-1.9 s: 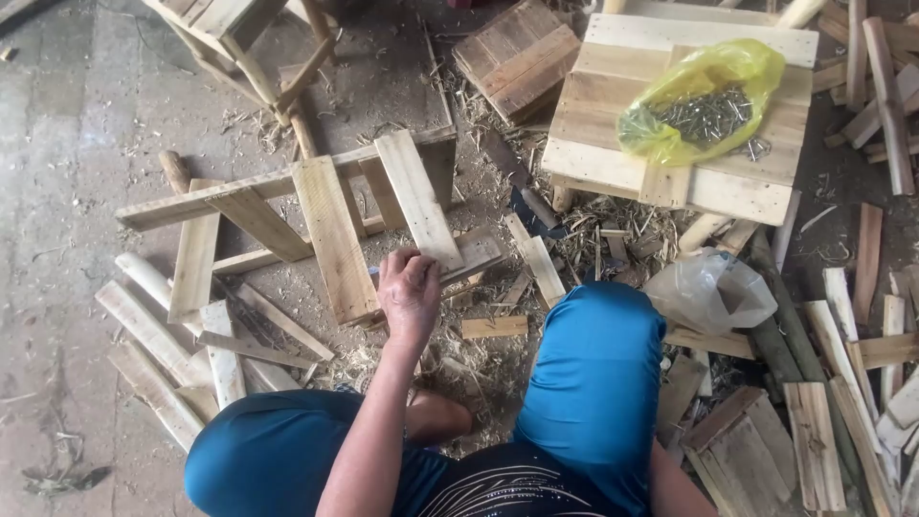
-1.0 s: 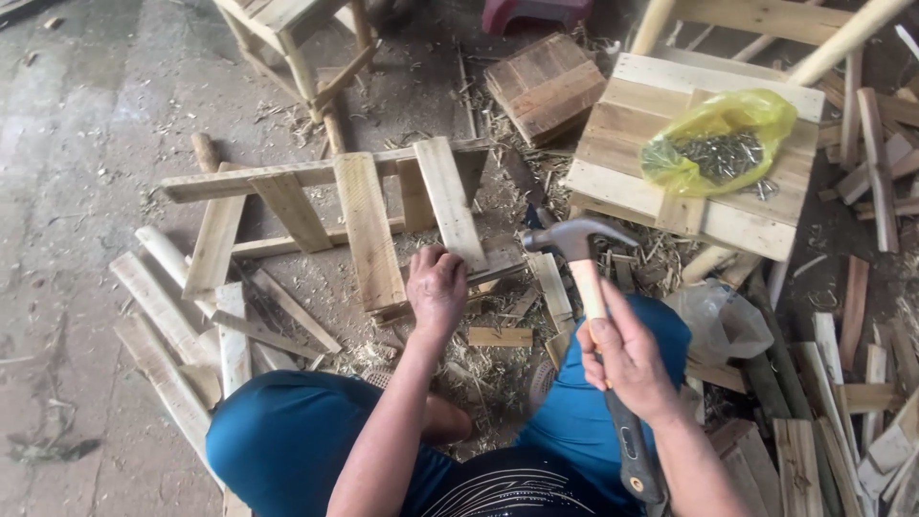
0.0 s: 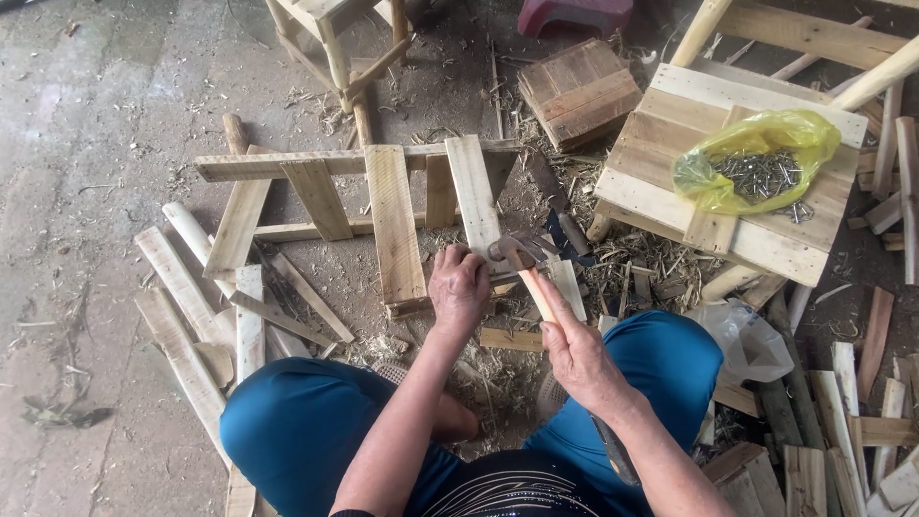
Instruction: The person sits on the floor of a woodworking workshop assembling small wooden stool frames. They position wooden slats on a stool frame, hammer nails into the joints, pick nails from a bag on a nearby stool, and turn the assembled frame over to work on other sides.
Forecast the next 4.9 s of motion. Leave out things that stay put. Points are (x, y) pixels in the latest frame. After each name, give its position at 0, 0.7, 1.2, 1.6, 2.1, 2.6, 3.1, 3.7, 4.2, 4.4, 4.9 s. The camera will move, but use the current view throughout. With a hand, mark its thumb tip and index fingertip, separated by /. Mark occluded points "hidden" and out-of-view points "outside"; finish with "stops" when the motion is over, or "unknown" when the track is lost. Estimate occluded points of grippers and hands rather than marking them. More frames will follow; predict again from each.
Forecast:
left hand: (484, 264)/(482, 264) (483, 264)/(482, 265) (482, 265)/(481, 266) (482, 264)/(480, 265) (466, 257)/(465, 239) (472, 256)/(467, 228) (470, 256)/(462, 230) (489, 264)/(474, 248) (488, 258)/(478, 253) (484, 262)/(471, 250) (491, 269)/(473, 259)
right hand: (542, 327)/(543, 275) (535, 327)/(535, 276) (536, 327)/(540, 277) (541, 328)/(546, 280) (539, 331)/(543, 283) (536, 329)/(542, 283) (535, 339)/(545, 295) (542, 334)/(550, 286) (537, 335)/(544, 288) (536, 336)/(542, 288) (532, 326)/(536, 276)

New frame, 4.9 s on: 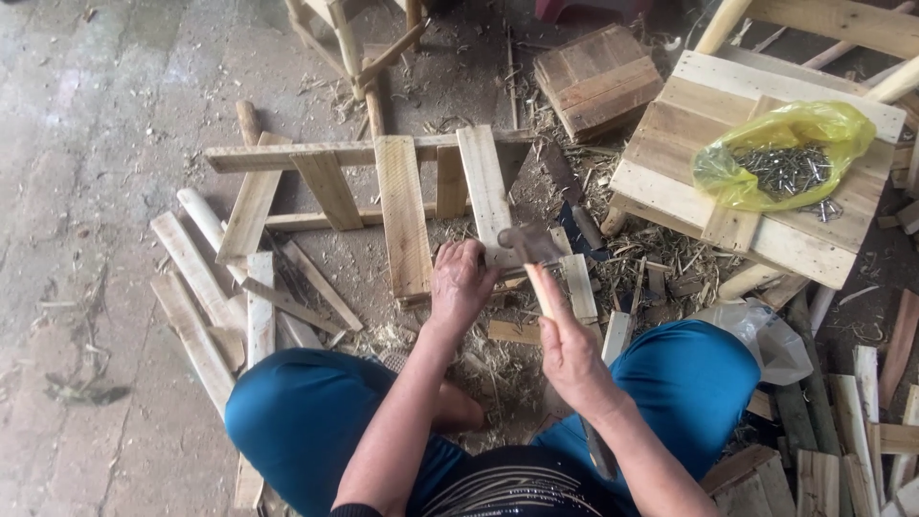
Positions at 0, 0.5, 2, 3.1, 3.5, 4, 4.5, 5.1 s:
claw hammer with wooden handle and black grip: (549, 307) (543, 313) (582, 298) (561, 299) (560, 297) (558, 302) (566, 305) (549, 314)
left hand: (499, 262)/(482, 251) (496, 268)/(480, 241) (479, 266)/(483, 266) stops
right hand: (539, 321)/(545, 271) (537, 324)/(541, 275) (575, 311)/(586, 264) (556, 319)/(564, 270) (557, 321)/(565, 273) (556, 331)/(567, 285) (557, 330)/(568, 283) (534, 331)/(542, 281)

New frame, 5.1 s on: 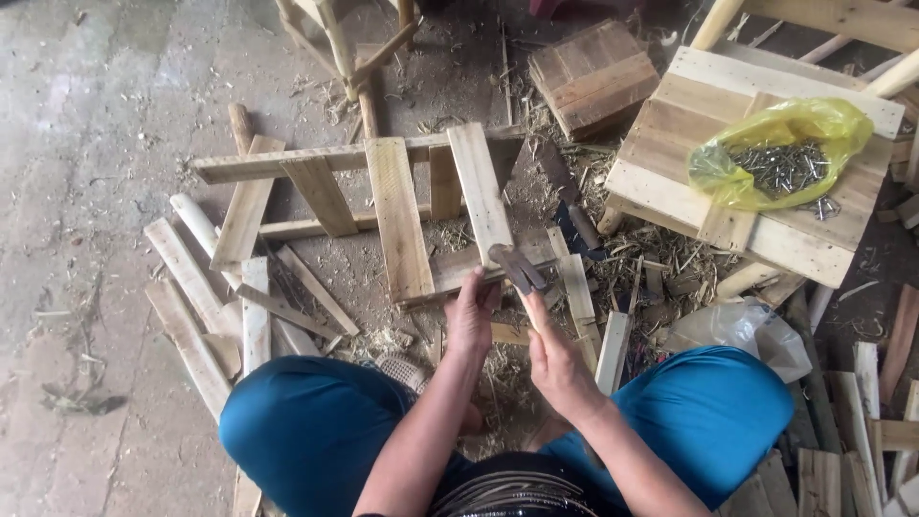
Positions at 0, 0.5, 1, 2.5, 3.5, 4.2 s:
claw hammer with wooden handle and black grip: (541, 319) (537, 313) (537, 304) (799, 344) hidden hidden
left hand: (478, 271)/(481, 271) (478, 269)/(481, 271) (477, 273)/(482, 273) (486, 280)/(479, 284) (511, 250)/(455, 201) (496, 267)/(455, 229)
right hand: (527, 336)/(533, 286) (530, 325)/(538, 279) (535, 327)/(544, 278) (773, 361)/(794, 319) (760, 269)/(765, 247) (504, 181)/(505, 132)

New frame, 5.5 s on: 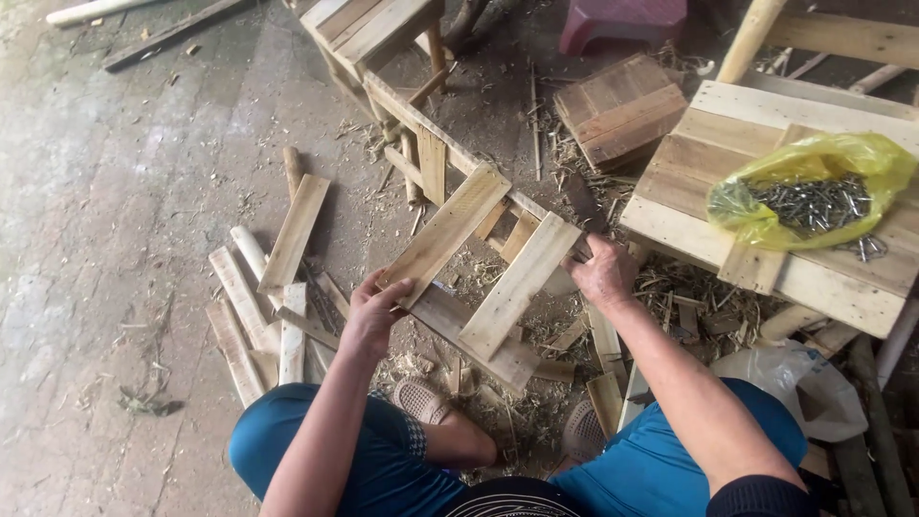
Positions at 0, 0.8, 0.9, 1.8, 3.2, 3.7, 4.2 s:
slatted wooden stool frame: (467, 244) (494, 250) (494, 254) (487, 246) (490, 242) (489, 240) (500, 246)
left hand: (408, 283)/(393, 267) (432, 247)/(397, 221) (448, 260)/(387, 224) (476, 338)/(435, 279) (533, 299)/(528, 247) (529, 299)/(523, 251) (541, 295)/(528, 248)
right hand: (561, 255)/(576, 252) (570, 295)/(588, 302) (569, 296)/(587, 299) (562, 297)/(572, 292) (562, 305)/(566, 295) (557, 301)/(562, 289) (603, 326)/(601, 324)

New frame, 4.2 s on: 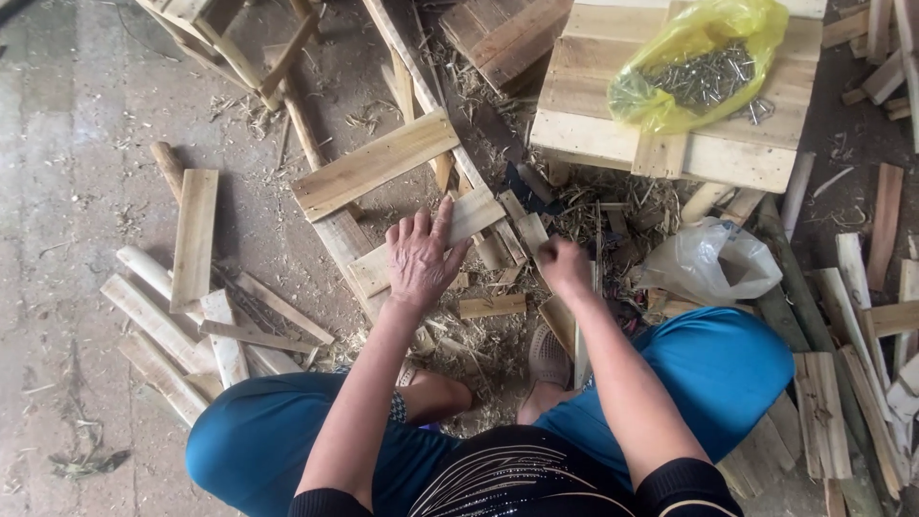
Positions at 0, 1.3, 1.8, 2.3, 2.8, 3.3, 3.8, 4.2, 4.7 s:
left hand: (468, 240)/(443, 195) (462, 244)/(440, 201) (464, 241)/(444, 198) (466, 245)/(443, 201) (463, 245)/(442, 203) (476, 223)/(461, 184) (478, 216)/(480, 187) (481, 216)/(482, 194) (486, 220)/(490, 205)
right hand: (541, 254)/(539, 254) (492, 305)/(492, 301) (489, 300)/(494, 301) (519, 274)/(517, 267) (520, 210)/(515, 207) (510, 216)/(507, 214) (512, 206)/(508, 202) (503, 212)/(500, 199) (503, 210)/(500, 204)

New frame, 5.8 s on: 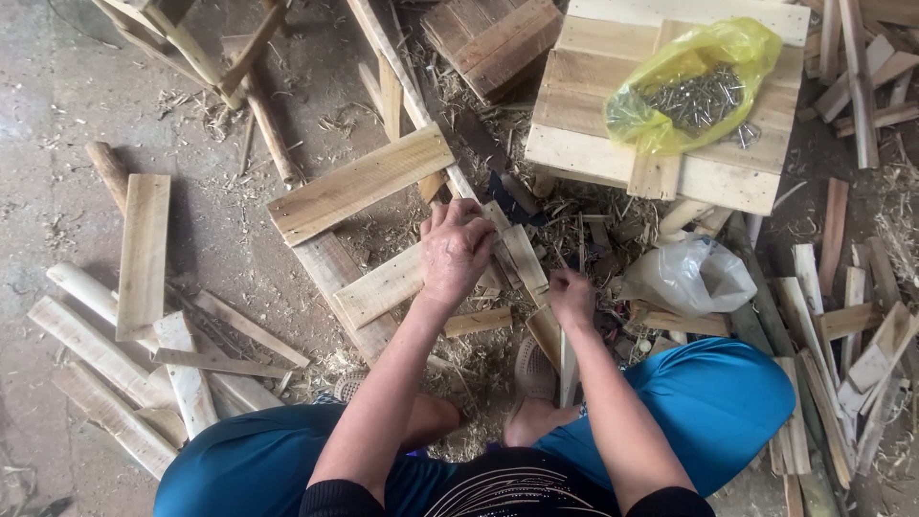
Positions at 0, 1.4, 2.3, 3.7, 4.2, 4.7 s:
claw hammer with wooden handle and black grip: (593, 358) (593, 358) hidden (589, 356) (629, 314) (566, 294)
right hand: (555, 281)/(553, 274) (732, 274)/(736, 259) (594, 386)/(606, 365) (570, 366)/(583, 365) (615, 336)/(603, 320) (561, 317)/(567, 273)

